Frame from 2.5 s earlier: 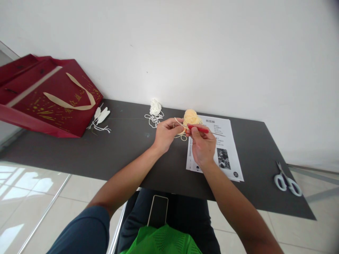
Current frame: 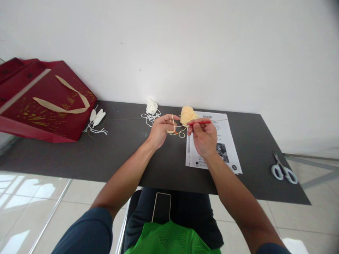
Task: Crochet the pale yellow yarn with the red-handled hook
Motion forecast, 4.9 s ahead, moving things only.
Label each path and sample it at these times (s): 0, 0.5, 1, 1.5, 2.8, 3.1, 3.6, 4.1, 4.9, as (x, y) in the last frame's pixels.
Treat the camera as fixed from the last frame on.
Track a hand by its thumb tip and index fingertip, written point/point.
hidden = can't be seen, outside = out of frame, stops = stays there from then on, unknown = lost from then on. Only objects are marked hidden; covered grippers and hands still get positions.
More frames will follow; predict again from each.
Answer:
red-handled crochet hook: (200, 122) (195, 124) (192, 124) (196, 124) (199, 130) (196, 138) (191, 138) (196, 125) (203, 124)
small pale yellow crochet piece with orange marker: (173, 131) (179, 129) (179, 128) (181, 128) (178, 128) (176, 126) (177, 124) (179, 127) (178, 130)
left hand: (176, 129)/(179, 120) (182, 126)/(181, 122) (181, 125)/(177, 111) (180, 126)/(176, 112) (178, 123)/(174, 113) (176, 122)/(171, 114) (177, 121)/(172, 113) (180, 124)/(176, 112) (178, 127)/(177, 112)
right hand: (195, 123)/(196, 123) (193, 121)/(192, 121) (190, 122)/(190, 122) (192, 123)/(193, 123) (192, 129)/(194, 128) (185, 134)/(185, 131) (181, 133)/(182, 129) (191, 124)/(193, 124) (196, 124)/(199, 124)

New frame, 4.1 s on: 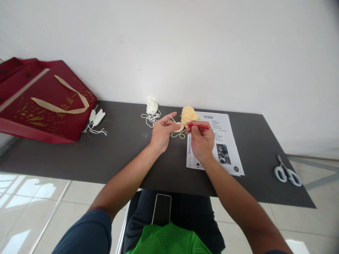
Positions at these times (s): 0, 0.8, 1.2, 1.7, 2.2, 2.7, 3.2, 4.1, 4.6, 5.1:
red-handled crochet hook: (198, 126) (205, 125) (202, 125) (195, 125) (196, 129) (189, 138) (193, 125) (202, 125) (202, 124) (195, 124)
small pale yellow crochet piece with orange marker: (180, 128) (178, 131) (176, 130) (179, 126) (179, 128) (177, 126) (178, 129) (173, 130) (169, 130) (179, 128)
left hand: (181, 125)/(177, 113) (178, 128)/(178, 112) (178, 128)/(180, 116) (180, 124)/(179, 121) (181, 123)/(176, 109) (179, 121)/(173, 110) (180, 123)/(176, 113) (176, 126)/(177, 114) (173, 127)/(176, 122) (180, 125)/(179, 113)
right hand: (192, 125)/(194, 125) (197, 125)/(200, 125) (197, 124)/(199, 124) (193, 123)/(193, 123) (190, 127)/(190, 124) (182, 133)/(181, 128) (189, 125)/(188, 123) (195, 125)/(197, 124) (196, 123)/(198, 123) (193, 123)/(193, 124)

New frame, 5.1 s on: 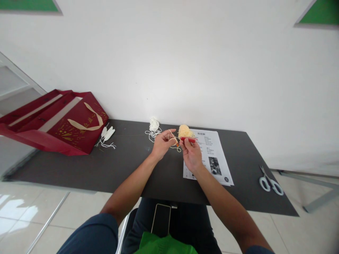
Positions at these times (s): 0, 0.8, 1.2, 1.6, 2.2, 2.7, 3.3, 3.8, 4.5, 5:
red-handled crochet hook: (188, 140) (190, 140) (193, 140) (192, 141) (186, 150) (186, 146) (191, 144) (194, 139) (188, 140) (187, 144)
left hand: (177, 140)/(176, 131) (176, 140)/(174, 129) (176, 139)/(173, 129) (175, 139)/(172, 130) (173, 136)/(169, 130) (174, 137)/(172, 129) (175, 140)/(173, 130) (177, 140)/(175, 132) (176, 139)/(175, 131) (177, 139)/(174, 130)
right hand: (186, 139)/(186, 139) (187, 139)/(187, 139) (188, 139)/(190, 140) (187, 141)/(189, 141) (179, 148)/(181, 145) (181, 144)/(181, 141) (186, 143)/(187, 142) (190, 138)/(191, 139) (185, 139)/(186, 139) (182, 143)/(182, 140)

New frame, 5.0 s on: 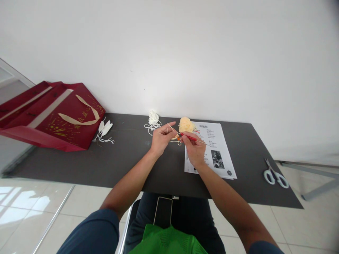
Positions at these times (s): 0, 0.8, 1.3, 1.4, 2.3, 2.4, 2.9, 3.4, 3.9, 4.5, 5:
red-handled crochet hook: (189, 138) (191, 133) (196, 132) (196, 133) (196, 134) (195, 133) (190, 133) (190, 133) (191, 134) (195, 135) (192, 137)
small pale yellow crochet piece with orange marker: (176, 137) (176, 137) (176, 138) (175, 138) (170, 140) (170, 140) (176, 136) stops
left hand: (178, 132)/(175, 123) (177, 133)/(176, 124) (178, 134)/(176, 124) (177, 135)/(176, 124) (173, 137)/(177, 132) (174, 137)/(176, 132) (179, 134)/(178, 127) (179, 135)/(177, 124) (179, 135)/(176, 125) (176, 133)/(174, 125) (175, 132)/(173, 126)
right hand: (184, 137)/(183, 133) (187, 133)/(187, 132) (191, 132)/(193, 132) (191, 132)/(193, 133) (190, 134)/(192, 134) (190, 133)/(192, 133) (187, 132)/(188, 133) (187, 132)/(187, 133) (188, 132)/(189, 133) (190, 133)/(192, 134) (187, 136)/(188, 135)

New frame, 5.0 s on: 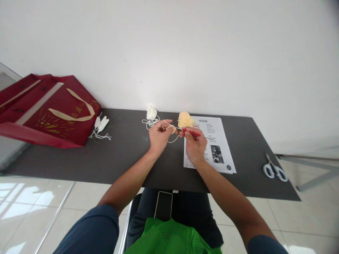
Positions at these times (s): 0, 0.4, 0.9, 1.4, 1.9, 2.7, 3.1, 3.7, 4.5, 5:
red-handled crochet hook: (192, 132) (187, 141) (188, 133) (193, 133) (197, 128) (192, 128) (190, 128) (185, 141) (196, 127) (196, 128)
right hand: (186, 131)/(187, 130) (178, 138)/(179, 135) (183, 132)/(184, 129) (186, 132)/(188, 131) (191, 127)/(194, 127) (189, 126)/(189, 126) (188, 126)/(188, 126) (176, 138)/(178, 134) (190, 127)/(193, 127) (190, 127)/(193, 128)

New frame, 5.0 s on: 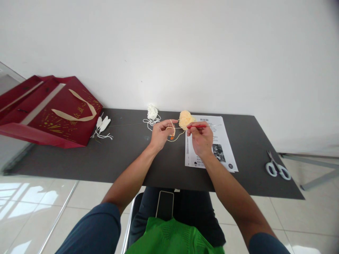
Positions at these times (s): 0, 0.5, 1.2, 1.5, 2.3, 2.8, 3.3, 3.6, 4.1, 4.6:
red-handled crochet hook: (197, 126) (197, 127) (190, 127) (188, 128) (190, 128) (196, 128) (195, 129) (194, 130) (194, 130) (192, 132)
left hand: (175, 130)/(178, 122) (172, 132)/(177, 126) (179, 129)/(178, 119) (179, 129)/(175, 116) (178, 128)/(175, 116) (176, 126)/(172, 116) (175, 126)/(171, 116) (174, 125)/(171, 117) stops
right hand: (191, 126)/(194, 126) (191, 127)/(194, 127) (187, 126)/(188, 126) (186, 127)/(187, 127) (187, 126)/(188, 126) (191, 127)/(193, 127) (190, 127)/(193, 128) (189, 128)/(191, 127) (189, 128)/(192, 128) (186, 131)/(187, 129)

